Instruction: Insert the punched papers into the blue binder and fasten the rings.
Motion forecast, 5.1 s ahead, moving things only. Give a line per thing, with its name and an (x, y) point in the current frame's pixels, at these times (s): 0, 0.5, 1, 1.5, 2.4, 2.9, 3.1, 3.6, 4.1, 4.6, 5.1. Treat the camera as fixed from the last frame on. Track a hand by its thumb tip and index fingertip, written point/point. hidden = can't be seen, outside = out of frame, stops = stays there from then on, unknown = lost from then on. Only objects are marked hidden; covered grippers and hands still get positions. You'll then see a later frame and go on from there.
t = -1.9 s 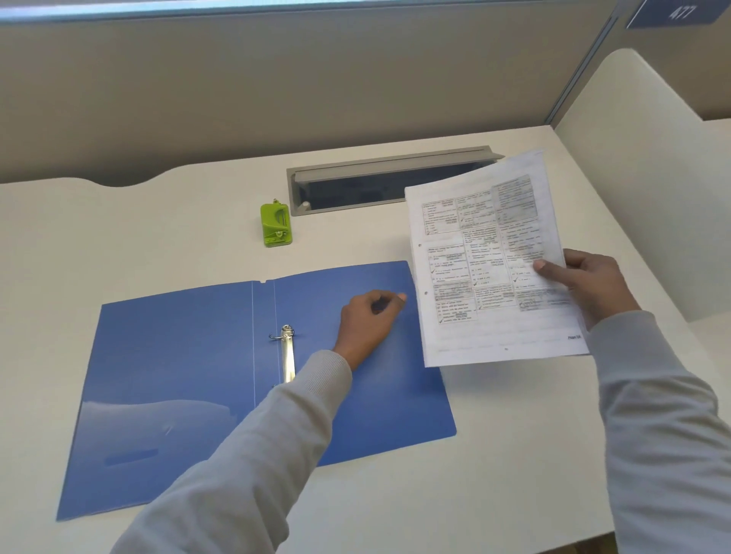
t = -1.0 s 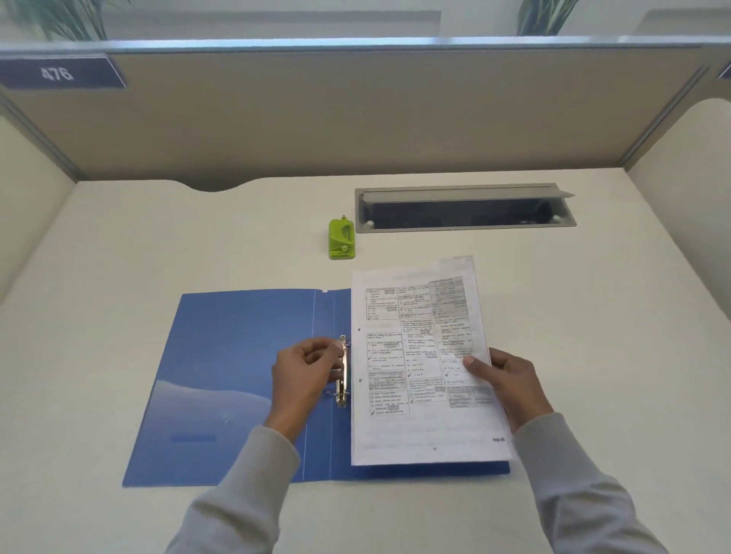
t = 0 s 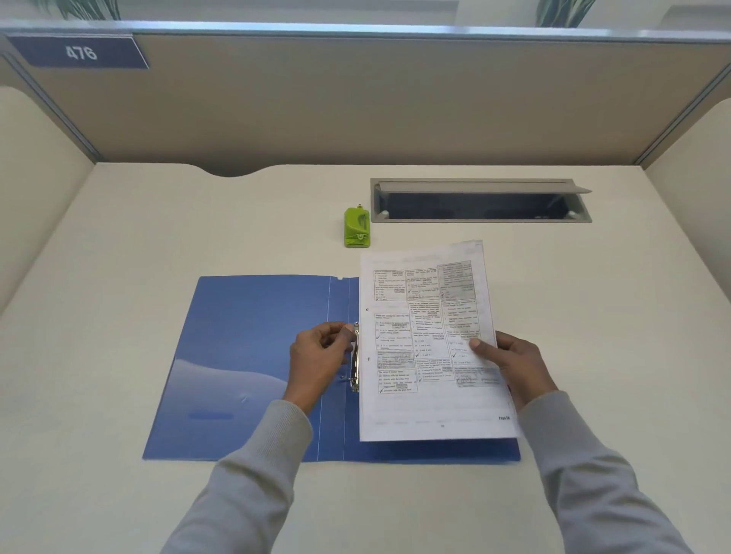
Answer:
stack of punched printed papers: (429, 343) (413, 351) (418, 351) (425, 356) (424, 360) (424, 361) (424, 362) (426, 361) stops
left hand: (349, 326)/(352, 329) (350, 323)/(349, 322) (356, 323)/(356, 326) (358, 329)/(359, 327) (360, 334)/(346, 330) (362, 365)/(359, 362) (362, 365)/(359, 362) (363, 366)/(358, 365) (359, 373)/(357, 370) (359, 374)/(358, 369) (362, 376)/(364, 371)
right hand: (470, 343)/(468, 336) (450, 349)/(449, 340) (454, 349)/(454, 341) (459, 354)/(459, 346) (461, 362)/(459, 353) (464, 357)/(460, 350) (459, 358)/(458, 346) (459, 359)/(460, 344) (457, 364)/(460, 348) stops

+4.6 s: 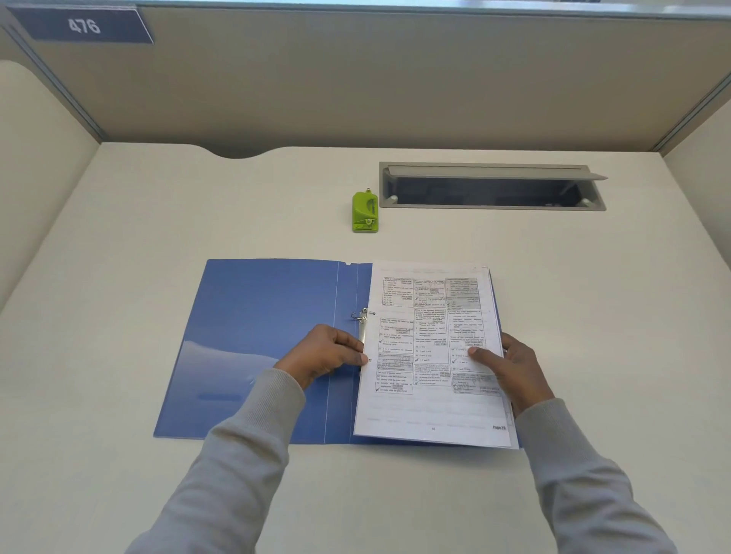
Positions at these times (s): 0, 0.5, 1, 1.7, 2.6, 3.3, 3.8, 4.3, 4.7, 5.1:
left hand: (366, 359)/(366, 354) (369, 361)/(371, 356) (365, 359)/(367, 358) (368, 367)/(369, 354) (369, 350)/(368, 357) (368, 365)/(373, 364) (366, 361)/(368, 361) (371, 365)/(371, 363) (369, 354)/(369, 356) (373, 332)/(373, 334)
right hand: (467, 351)/(468, 336) (469, 354)/(469, 339) (460, 364)/(459, 343) (461, 365)/(460, 343) (462, 366)/(462, 342) (462, 370)/(461, 345) (462, 372)/(461, 347) (467, 369)/(467, 344) (469, 372)/(471, 348) (477, 375)/(481, 360)

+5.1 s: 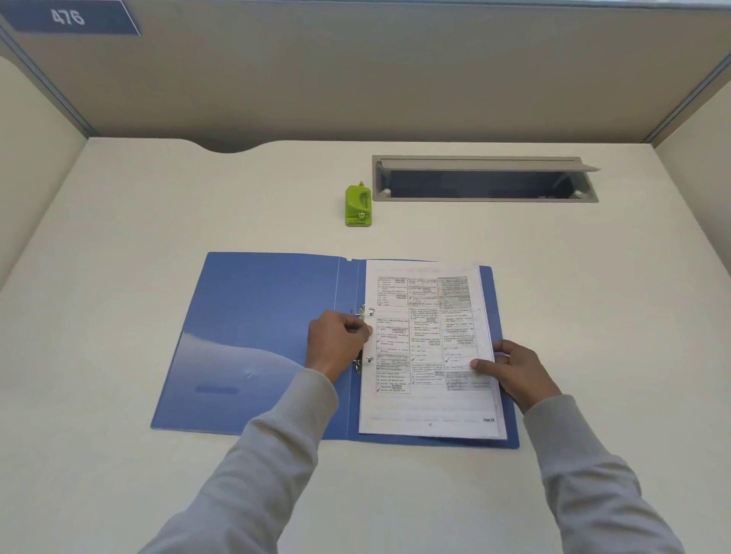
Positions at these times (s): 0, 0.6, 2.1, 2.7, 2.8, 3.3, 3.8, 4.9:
left hand: (367, 325)/(367, 327) (371, 327)/(366, 322) (349, 312)/(351, 306) (352, 310)/(350, 325) (348, 311)/(346, 326) (346, 309)/(352, 320) (355, 309)/(356, 320) (361, 326)/(363, 338)
right hand: (471, 367)/(475, 351) (468, 350)/(482, 349) (378, 314)/(374, 308) (377, 311)/(371, 316) (378, 311)/(372, 317) (380, 314)/(378, 327) (373, 311)/(372, 319) (448, 325)/(462, 311)

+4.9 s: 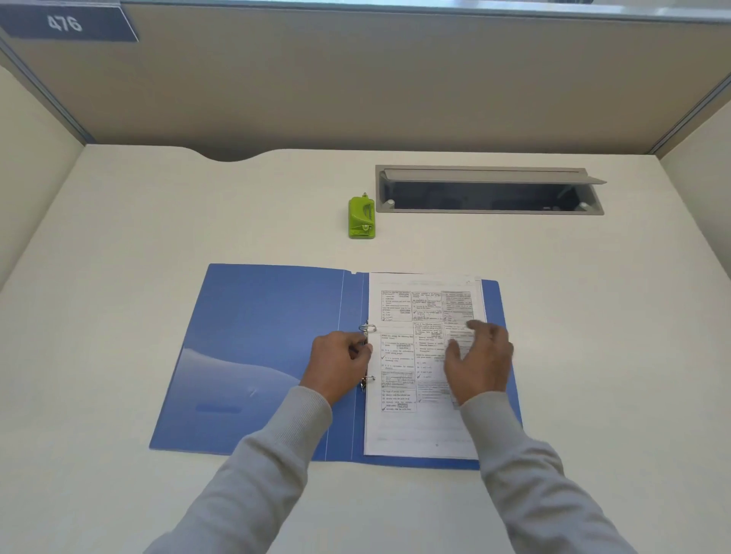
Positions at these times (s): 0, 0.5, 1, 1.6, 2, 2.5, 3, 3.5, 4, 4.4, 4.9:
blue ring binder: (346, 361) (346, 361) (346, 361) (346, 361) (346, 361) (346, 361) (346, 361) (346, 361) (351, 361) (359, 356) (365, 355)
left hand: (366, 344)/(367, 356) (367, 341)/(372, 352) (363, 339)/(372, 347) (362, 343)/(374, 346) (366, 343)/(372, 342) (365, 341)/(373, 341) (347, 329)/(352, 337) (217, 316)/(188, 315) (193, 329)/(194, 327) (184, 310)/(183, 306) (277, 249)/(285, 245)
right hand: (454, 342)/(468, 328) (473, 343)/(486, 336) (483, 346)/(489, 336) (482, 349)/(482, 336) (481, 348)/(483, 336) (481, 348)/(481, 336) (493, 341)/(500, 332) (498, 343)/(514, 341) (512, 335)/(511, 330) stops

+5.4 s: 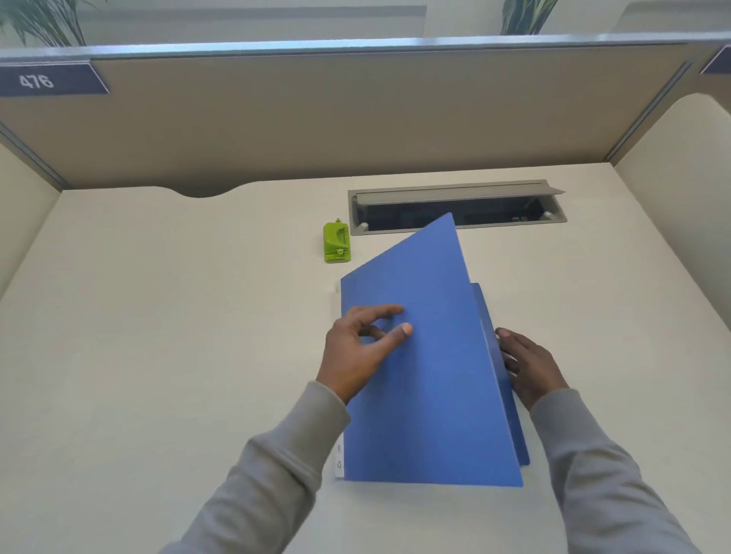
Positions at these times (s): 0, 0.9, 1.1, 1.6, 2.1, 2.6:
blue ring binder: (420, 368) (424, 373) (422, 373) (377, 365) stops
left hand: (406, 325)/(401, 310) (382, 348)/(340, 328) (378, 344)/(336, 326) (320, 332)/(304, 328) (312, 330)/(311, 338) (311, 322)/(279, 310)
right hand: (499, 333)/(490, 332) (488, 357)/(489, 339) (486, 354)/(485, 336) (437, 340)/(442, 333) (431, 345)/(441, 330) (427, 316)/(438, 299)

